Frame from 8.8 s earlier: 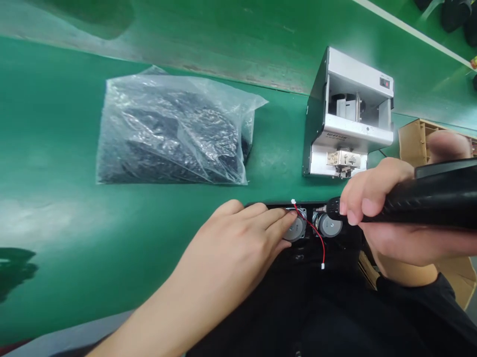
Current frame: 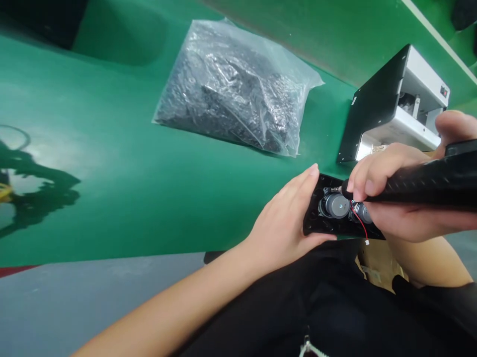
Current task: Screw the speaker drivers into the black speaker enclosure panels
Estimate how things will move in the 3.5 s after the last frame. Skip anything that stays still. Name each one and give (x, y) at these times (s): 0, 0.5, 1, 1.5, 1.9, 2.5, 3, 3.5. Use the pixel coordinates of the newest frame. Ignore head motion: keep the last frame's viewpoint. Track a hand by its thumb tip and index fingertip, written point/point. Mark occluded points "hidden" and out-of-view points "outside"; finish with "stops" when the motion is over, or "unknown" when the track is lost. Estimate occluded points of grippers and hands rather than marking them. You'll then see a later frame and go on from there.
black electric screwdriver: (421, 182) (403, 179) (416, 174) (435, 174) outside outside outside (405, 236)
left hand: (336, 238)/(320, 170) (336, 238)/(321, 169) (336, 240)/(321, 168) (336, 239)/(320, 167) (327, 230)/(319, 167) (326, 229)/(318, 165) (332, 234)/(320, 166) (337, 238)/(323, 168)

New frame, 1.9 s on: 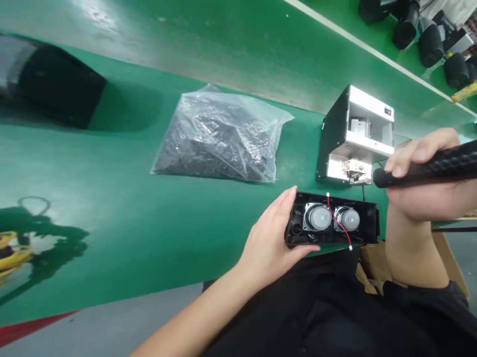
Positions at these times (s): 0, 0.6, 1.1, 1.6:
black electric screwdriver: (431, 167) (427, 148) (382, 219) (325, 237)
black speaker enclosure with two drivers: (332, 220) (331, 220) (329, 220) (321, 222)
left hand: (315, 245)/(295, 189) (314, 244)/(294, 187) (320, 248)/(296, 188) (324, 250)/(296, 190)
right hand: outside outside/(437, 103) unknown

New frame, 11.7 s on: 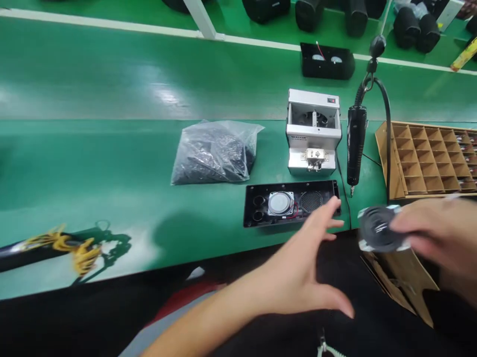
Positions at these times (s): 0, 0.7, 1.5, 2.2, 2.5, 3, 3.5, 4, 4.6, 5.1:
black electric screwdriver: (356, 146) (356, 146) (356, 146) (356, 146) (356, 146) (356, 146) (356, 146) (356, 146) (356, 145) (395, 165)
round silver speaker driver: (380, 229) (314, 222) (307, 203) (305, 202) (306, 203) (305, 201) (305, 202) (305, 203) (310, 200) (309, 199)
left hand: (345, 316)/(330, 198) (304, 257)/(297, 201) (267, 207)/(276, 201) (272, 206)/(279, 200) (273, 208)/(279, 201) (273, 208)/(279, 201) (275, 208)/(280, 201) (273, 210)/(278, 203) (306, 208)/(307, 196) (302, 203)/(308, 195)
right hand: (389, 243)/(379, 247) (315, 234)/(310, 212) (317, 208)/(303, 202) (311, 209)/(302, 200) (312, 210)/(302, 202) (310, 208)/(301, 199) (310, 209)/(301, 200) (314, 207)/(303, 199) (352, 144)/(350, 134) (426, 155)/(392, 128)

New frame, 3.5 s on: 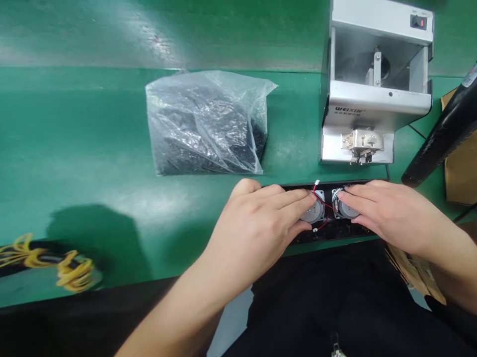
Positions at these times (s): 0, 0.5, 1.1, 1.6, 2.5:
black electric screwdriver: (443, 134) (443, 134) (447, 126) outside hidden
left hand: (308, 212)/(314, 200) (304, 211)/(310, 201) (349, 212)/(351, 197) (342, 205)/(350, 194) (345, 208)/(350, 194)
right hand: (354, 213)/(340, 200) (358, 211)/(343, 198) (453, 127)/(433, 104) outside unknown

